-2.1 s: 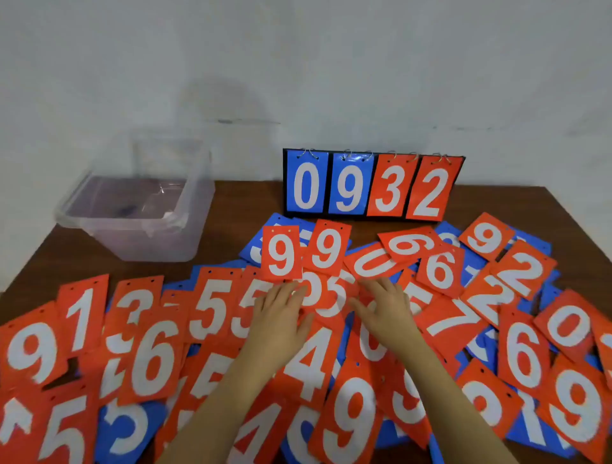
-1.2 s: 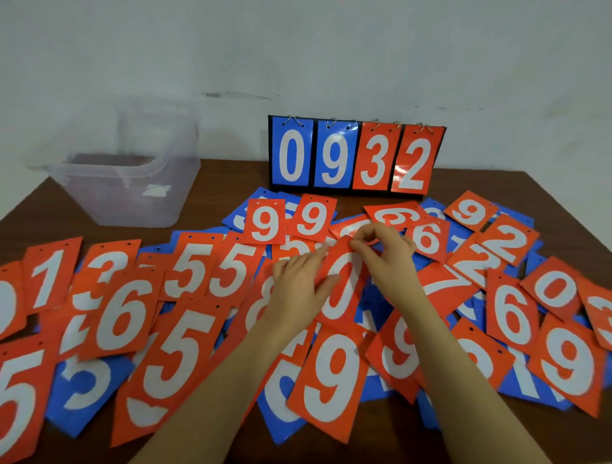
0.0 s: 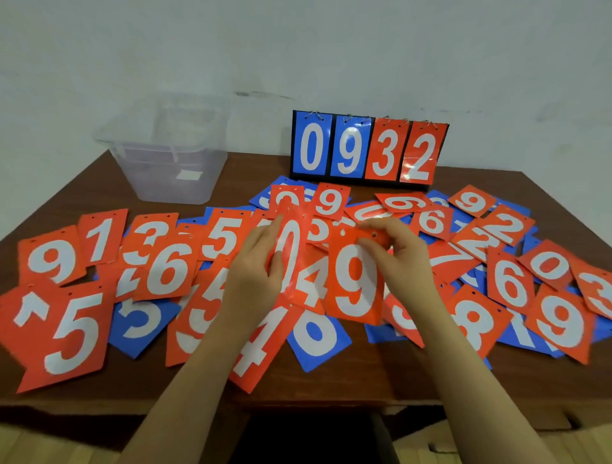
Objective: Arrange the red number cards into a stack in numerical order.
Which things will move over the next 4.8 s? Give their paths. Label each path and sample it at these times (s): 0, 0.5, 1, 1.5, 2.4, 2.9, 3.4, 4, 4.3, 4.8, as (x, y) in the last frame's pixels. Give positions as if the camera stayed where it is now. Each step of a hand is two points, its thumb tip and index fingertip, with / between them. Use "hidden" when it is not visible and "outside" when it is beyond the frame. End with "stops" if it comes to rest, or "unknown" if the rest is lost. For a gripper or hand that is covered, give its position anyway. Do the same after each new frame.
red 9 card: (356, 275) (350, 270) (344, 272) (334, 271) hidden hidden hidden hidden hidden hidden
red 9 card: (405, 314) (405, 314) (395, 302) (391, 301) (358, 233) (354, 227) (364, 230) hidden hidden hidden
red 5 card: (394, 242) (394, 242) (394, 242) (394, 242) (386, 251) (385, 249) (388, 253) (402, 292) (402, 291) (379, 267)
red 8 card: (472, 322) (472, 322) (472, 322) (472, 322) (472, 322) (472, 322) (472, 322) (462, 322) (460, 321) (423, 280)
stack of red number cards: hidden (348, 268) (343, 271) (334, 270) (351, 238) (349, 233) (358, 243) (406, 291) (406, 290) (386, 273)
left hand: (283, 249)/(277, 214) (345, 256)/(337, 215) (334, 256)/(326, 221) (325, 256)/(313, 223) (341, 225)/(328, 192) (339, 219)/(329, 188) (350, 228)/(349, 191) (397, 268)/(386, 230) (398, 268)/(387, 232) (380, 250)/(378, 215)
right hand: (361, 236)/(358, 221) (377, 232)/(383, 214) (387, 290)/(392, 261) (394, 276)/(402, 262) (393, 227)/(410, 219) (395, 231)/(407, 218) (414, 222)/(425, 198) (470, 309)/(493, 298) (466, 302)/(481, 285) (457, 239)/(459, 229)

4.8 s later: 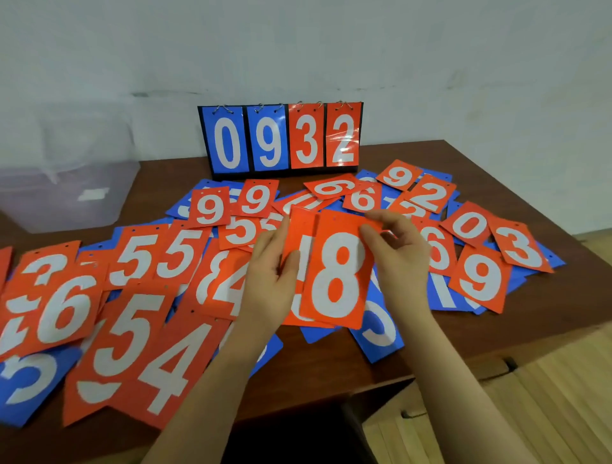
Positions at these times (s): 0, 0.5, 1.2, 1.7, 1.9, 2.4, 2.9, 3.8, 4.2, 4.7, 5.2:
red 8 card: (338, 271) (312, 247) (292, 249) (235, 258) hidden hidden hidden hidden hidden hidden hidden
red 7 card: (374, 234) (371, 236) (347, 251) (279, 234) (225, 267) (174, 261) (169, 259) hidden hidden hidden hidden
red 5 card: (239, 232) (239, 232) (239, 232) (238, 232) (237, 232) (236, 232) (238, 222) (162, 282) (168, 288) (157, 298) (168, 302)
red 4 card: (232, 285) (232, 285) (232, 285) (232, 285) (232, 285) (232, 285) (232, 285) (244, 283) (242, 284) (227, 274) (230, 275)
stack of red number cards: (304, 270) (311, 252) (292, 254) (244, 259) (227, 269) (178, 266) (174, 265) (163, 286) (169, 292) (158, 302) (169, 304)
left hand: (294, 247)/(286, 210) (299, 230)/(281, 197) (279, 236)/(262, 206) (228, 242)/(208, 208) (209, 255)/(179, 221) (157, 252)/(129, 226) (154, 255)/(137, 236) (150, 273)/(105, 245) (157, 280)/(117, 252) (140, 287)/(99, 260) (149, 292)/(115, 263)
right hand: (367, 222)/(368, 211) (372, 237)/(379, 228) (338, 252)/(368, 237) (291, 224)/(305, 201) (236, 250)/(247, 230) (240, 228)/(272, 230) (252, 225)/(264, 208) (236, 284)/(279, 267) (238, 283)/(261, 262) (209, 291)/(236, 265) (213, 319)/(232, 259)

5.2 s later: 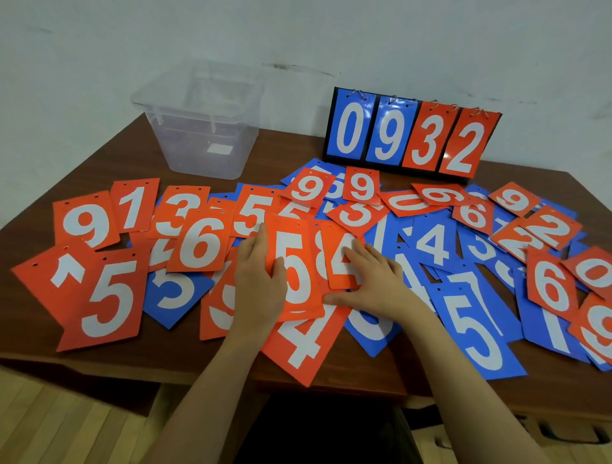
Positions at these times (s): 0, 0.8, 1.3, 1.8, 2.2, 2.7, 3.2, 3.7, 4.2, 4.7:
red 4 card: (341, 256) (305, 257) (287, 280) (278, 265) hidden hidden hidden hidden hidden hidden
red 4 card: (304, 337) (304, 337) (309, 330) (334, 283) (306, 267) (267, 247) (259, 248) hidden hidden hidden
red 8 card: (332, 253) (332, 253) (332, 253) (332, 257) (332, 259) (332, 262) (322, 250) (312, 260) (299, 245) (302, 247)
red 5 card: (357, 215) (357, 215) (357, 215) hidden hidden hidden hidden hidden (346, 228) (348, 254)
stack of red number cards: (292, 267) (301, 262) (285, 277) (276, 262) (299, 261) (268, 246) (259, 245) (308, 250) (299, 241) (301, 243)
left hand: (279, 251)/(257, 217) (285, 237)/(265, 215) (266, 258)/(243, 221) (258, 243)/(245, 203) (286, 241)/(265, 201) (249, 229)/(225, 196) (242, 230)/(221, 196) (297, 230)/(279, 195) (280, 220)/(264, 191) (283, 223)/(268, 193)
right hand: (322, 292)/(343, 242) (311, 283)/(299, 271) (322, 298)/(344, 278) (366, 233)/(368, 218) (318, 219)/(320, 206) (312, 243)/(322, 222) (322, 204)/(321, 201) (324, 207)/(325, 202) (346, 241)/(338, 234) (345, 240)/(360, 221)

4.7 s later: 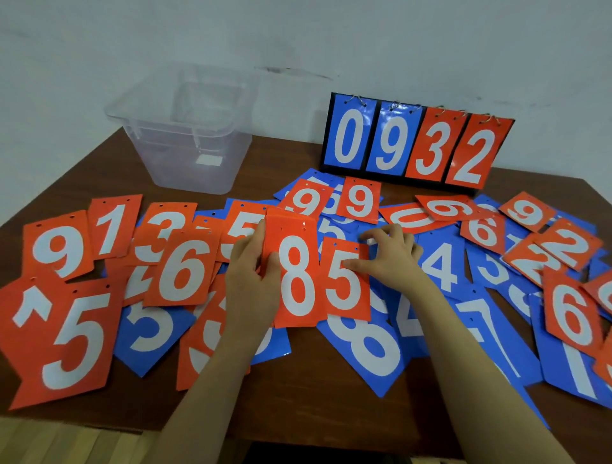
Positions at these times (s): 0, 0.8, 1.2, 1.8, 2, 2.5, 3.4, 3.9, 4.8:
red 5 card: (345, 278) (305, 295) (201, 311) (185, 316) (186, 313) (219, 305) hidden hidden hidden
red 5 card: (212, 320) (212, 320) (212, 320) (205, 338) (195, 344) (165, 389) (13, 386) (4, 414) hidden
red 6 card: hidden hidden (146, 412) (146, 412) (146, 412) (146, 412) (146, 412) (168, 362) (179, 272)
stack of red number cards: (293, 270) (291, 283) (202, 300) (188, 305) (189, 302) (223, 290) (147, 307) (138, 321) (233, 256)
left hand: (272, 248)/(255, 214) (264, 255)/(243, 215) (170, 279)/(130, 236) (157, 285)/(120, 245) (159, 282)/(123, 240) (191, 263)/(167, 224) (130, 281)/(85, 238) (118, 299)/(73, 258) (216, 235)/(181, 199)
right hand: (343, 260)/(359, 237) (318, 232)/(319, 223) (269, 264)/(286, 243) (245, 292)/(273, 269) (255, 279)/(268, 265) (278, 229)/(280, 209) (210, 268)/(223, 246) (233, 278)/(240, 264) (279, 204)/(280, 198)

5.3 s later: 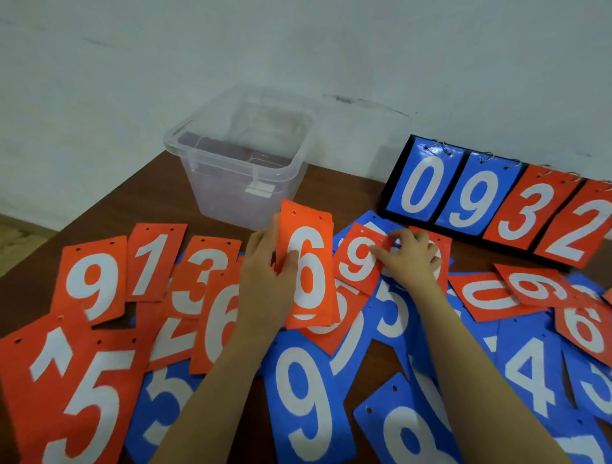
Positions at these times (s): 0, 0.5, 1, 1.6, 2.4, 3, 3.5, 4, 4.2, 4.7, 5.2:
red 6 card: (306, 268) (293, 280) hidden hidden hidden hidden hidden hidden hidden hidden hidden
red 9 card: (361, 257) (375, 248) (306, 320) (258, 288) (300, 319) hidden hidden hidden hidden hidden hidden
red 5 card: hidden hidden hidden (303, 278) (354, 326) (291, 340) (278, 322) (314, 329) hidden hidden hidden
red 5 card: (337, 316) (337, 316) (337, 316) (337, 316) (341, 308) (343, 303) (350, 297) (375, 353) (381, 359) (382, 294) (371, 292)
red 9 card: (433, 256) (433, 256) (433, 256) (433, 256) (433, 256) (433, 256) (433, 256) (433, 256) (433, 256) (426, 260) (414, 309)
stack of red number cards: (306, 266) (291, 273) (303, 318) (255, 286) (301, 327) (292, 342) (277, 321) (325, 338) (376, 351) (380, 293) (369, 293)
left hand: (294, 242)/(272, 209) (280, 253)/(259, 220) (287, 292)/(259, 244) (242, 263)/(217, 222) (287, 301)/(266, 249) (274, 312)/(242, 264) (257, 291)/(228, 246) (312, 306)/(289, 253) (362, 314)/(333, 256) (361, 264)/(341, 227) (349, 266)/(332, 229)
right hand: (372, 244)/(391, 236) (409, 221)/(421, 209) (328, 271)/(337, 262) (307, 260)/(323, 242) (411, 285)/(410, 269) (352, 292)/(377, 275) (381, 275)/(388, 263) (413, 302)/(423, 276) (413, 304)/(428, 283) (428, 260)/(434, 245) (413, 294)/(415, 268)

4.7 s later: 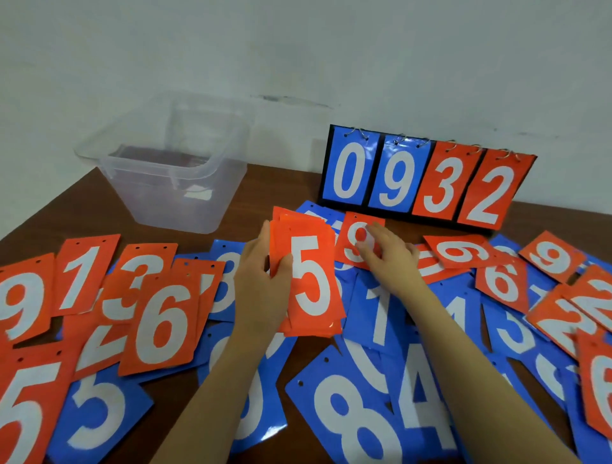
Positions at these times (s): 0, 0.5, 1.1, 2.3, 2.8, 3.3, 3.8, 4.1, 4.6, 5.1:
red 5 card: (310, 275) (302, 275) (290, 283) hidden hidden hidden hidden hidden hidden hidden
red 9 card: (359, 240) (349, 286) (363, 282) (346, 302) (349, 306) (341, 320) hidden hidden hidden hidden
red 0 card: (430, 265) (430, 265) hidden (401, 313) (394, 315) (430, 317) (420, 344) (425, 300) (403, 284) (408, 285)
red 6 card: (461, 252) (461, 252) (461, 252) (461, 252) (461, 252) (461, 252) (461, 252) (434, 253) (432, 272) (426, 283)
stack of red number cards: (305, 274) (297, 275) (288, 281) (340, 300) (345, 308) (336, 322) (413, 344) (421, 299) (401, 286) (406, 287)
left hand: (283, 249)/(262, 217) (274, 253)/(255, 220) (273, 259)/(256, 220) (321, 271)/(303, 235) (325, 280)/(308, 241) (315, 294)/(302, 253) (389, 302)/(374, 254) (408, 271)/(397, 234) (384, 261)/(368, 228) (392, 261)/(374, 228)
right hand: (358, 240)/(364, 225) (344, 272)/(347, 249) (389, 242)/(385, 232) (400, 324)/(386, 321) (396, 304)/(412, 278) (465, 277)/(474, 258) (448, 291)/(470, 279) (465, 251)/(463, 249) (448, 298)/(434, 292) (443, 286)/(460, 261)

